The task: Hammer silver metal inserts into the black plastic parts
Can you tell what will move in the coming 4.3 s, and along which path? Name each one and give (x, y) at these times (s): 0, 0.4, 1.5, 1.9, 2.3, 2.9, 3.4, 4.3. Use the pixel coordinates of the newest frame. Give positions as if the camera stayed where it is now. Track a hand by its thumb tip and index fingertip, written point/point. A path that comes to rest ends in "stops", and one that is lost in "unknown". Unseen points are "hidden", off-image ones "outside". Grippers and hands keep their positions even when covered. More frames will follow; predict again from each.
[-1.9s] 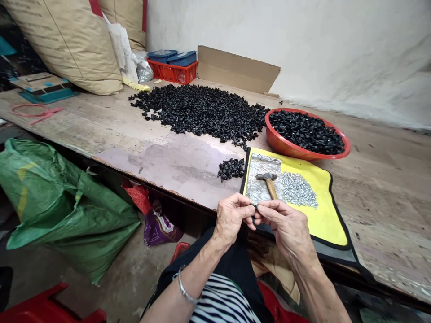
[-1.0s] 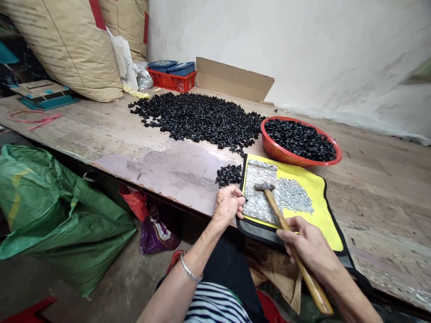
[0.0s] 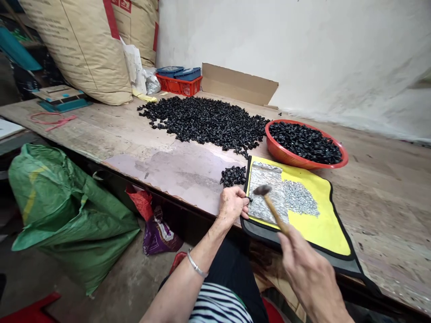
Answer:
wooden-handled hammer: (280, 223) (283, 222) (279, 219) (273, 221) (285, 220) (278, 220) (295, 216) (283, 237)
right hand: (285, 236)/(284, 225) (283, 235)/(283, 224) (284, 233)/(284, 220) (278, 235)/(278, 224) (288, 234)/(288, 219) (287, 235)/(286, 218) (287, 234)/(291, 215) (275, 222)/(280, 209)

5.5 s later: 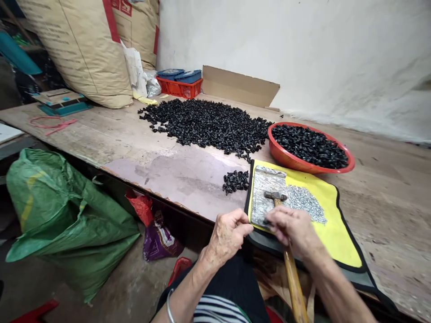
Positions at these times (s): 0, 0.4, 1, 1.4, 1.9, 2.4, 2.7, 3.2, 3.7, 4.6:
wooden-handled hammer: (288, 255) (288, 255) (288, 255) (288, 255) (288, 255) (288, 255) (288, 255) (288, 255) (288, 255) (290, 245)
small black plastic part: hidden hidden hidden (232, 186) (253, 207) (267, 226) (267, 228) (268, 233) (268, 233) (254, 205)
tiny silver metal insert: hidden hidden hidden (302, 211) (273, 229) (270, 226) (269, 229) hidden hidden hidden
left hand: (249, 227)/(247, 228) (222, 199)/(221, 201) (228, 188)/(229, 187) (228, 188)/(230, 194) (254, 202)/(247, 203) (271, 228)/(263, 223) (273, 233)/(266, 228) (272, 240)/(268, 236) (271, 235)/(267, 234) (256, 205)/(254, 204)

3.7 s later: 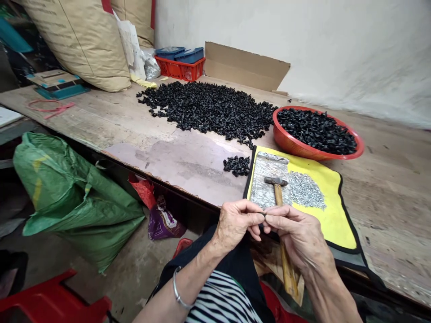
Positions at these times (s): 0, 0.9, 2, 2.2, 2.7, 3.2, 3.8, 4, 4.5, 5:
wooden-handled hammer: (284, 233) (286, 227) (289, 213) (280, 215) (285, 216) (273, 217) (301, 213) (280, 215) (285, 226) (285, 224)
small black plastic part: (265, 214) (253, 190) (252, 191) (252, 192) (251, 192) (251, 191) (252, 191) (251, 192) (250, 200) (256, 207)
left hand: (267, 216)/(264, 215) (255, 189)/(252, 188) (251, 194)/(249, 190) (250, 194)/(249, 191) (251, 194)/(249, 191) (250, 195)/(249, 192) (251, 195)/(249, 192) (252, 193)/(248, 191) (251, 203)/(244, 199) (256, 208)/(252, 206)
right hand: (266, 217)/(269, 216) (276, 218)/(285, 215) (288, 225)/(291, 211) (285, 226)/(287, 211) (285, 228)/(288, 213) (284, 230)/(286, 209) (286, 231)/(296, 208) (280, 226)/(284, 210) (283, 217)/(280, 211) (260, 204)/(259, 214)

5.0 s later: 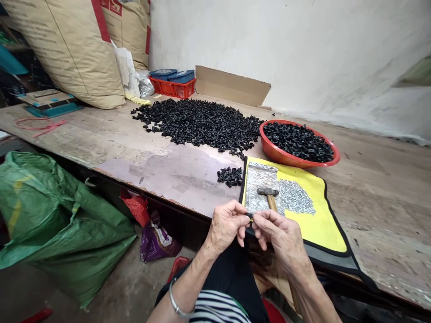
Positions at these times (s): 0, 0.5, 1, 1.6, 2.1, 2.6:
small black plastic part: (251, 217) (273, 191) hidden hidden hidden hidden
small black plastic part: hidden hidden hidden hidden (230, 186) (255, 204)
tiny silver metal insert: hidden hidden hidden hidden (275, 201) (260, 204)
left hand: (251, 218)/(247, 216) (249, 208)/(247, 202) (226, 182)/(230, 183) (226, 186)/(229, 186) (235, 190)/(232, 188) (262, 212)/(252, 202)
right hand: (254, 213)/(254, 224) (273, 187)/(279, 197) (299, 193)/(297, 190) (298, 198)/(298, 204) (277, 198)/(276, 206) (263, 204)/(263, 211)

